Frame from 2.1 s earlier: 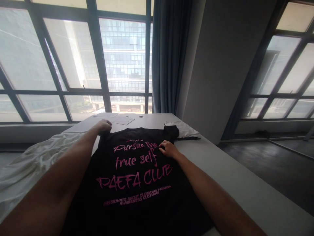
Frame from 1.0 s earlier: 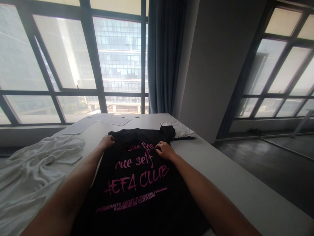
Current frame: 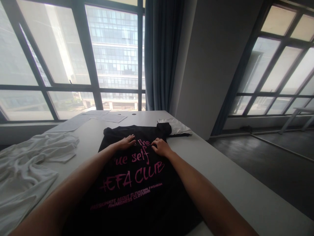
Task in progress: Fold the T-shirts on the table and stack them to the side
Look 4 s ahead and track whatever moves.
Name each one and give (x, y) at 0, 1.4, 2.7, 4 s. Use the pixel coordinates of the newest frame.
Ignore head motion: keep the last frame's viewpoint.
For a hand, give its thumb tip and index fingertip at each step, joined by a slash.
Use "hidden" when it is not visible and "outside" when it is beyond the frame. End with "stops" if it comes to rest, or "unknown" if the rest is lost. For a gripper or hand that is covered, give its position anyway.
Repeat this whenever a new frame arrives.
left hand: (135, 140)/(135, 136) (121, 148)/(122, 143) (117, 145)/(117, 133) (115, 134)/(115, 134)

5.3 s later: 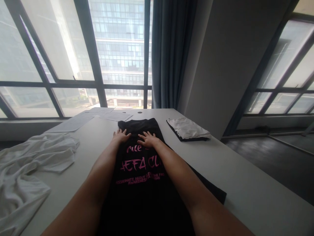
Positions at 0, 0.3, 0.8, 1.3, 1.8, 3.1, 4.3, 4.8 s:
black T-shirt with pink lettering: (141, 170) (140, 170) (143, 173) (144, 186) (143, 191) (146, 192) (144, 188) (144, 168)
left hand: (131, 133)/(125, 129) (128, 140)/(121, 135) (116, 179)/(111, 169) (94, 209)/(97, 196) outside/(128, 231) (107, 235)/(119, 217) (104, 207)/(109, 188) (109, 163)/(105, 154)
right hand: (137, 141)/(138, 135) (147, 142)/(151, 135) (175, 166)/(181, 164) (184, 178)/(181, 164) (175, 195)/(179, 184) (188, 218)/(183, 202) (182, 169)/(178, 147) (174, 156)/(179, 141)

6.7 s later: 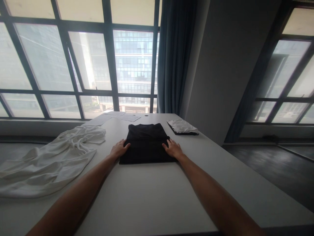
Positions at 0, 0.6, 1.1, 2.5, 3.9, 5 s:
left hand: (130, 144)/(127, 140) (129, 132)/(129, 130) (138, 146)/(137, 141) (122, 129)/(123, 133) (128, 136)/(125, 135) (139, 143)/(137, 139)
right hand: (163, 144)/(167, 140) (170, 135)/(169, 131) (155, 145)/(157, 140) (173, 126)/(170, 129) (158, 137)/(162, 135) (148, 140)/(150, 137)

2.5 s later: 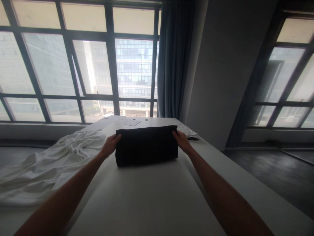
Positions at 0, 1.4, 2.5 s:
left hand: (122, 135)/(123, 138) (128, 141)/(125, 140) (139, 148)/(137, 144)
right hand: (173, 131)/(170, 134) (158, 142)/(162, 140) (148, 145)/(150, 141)

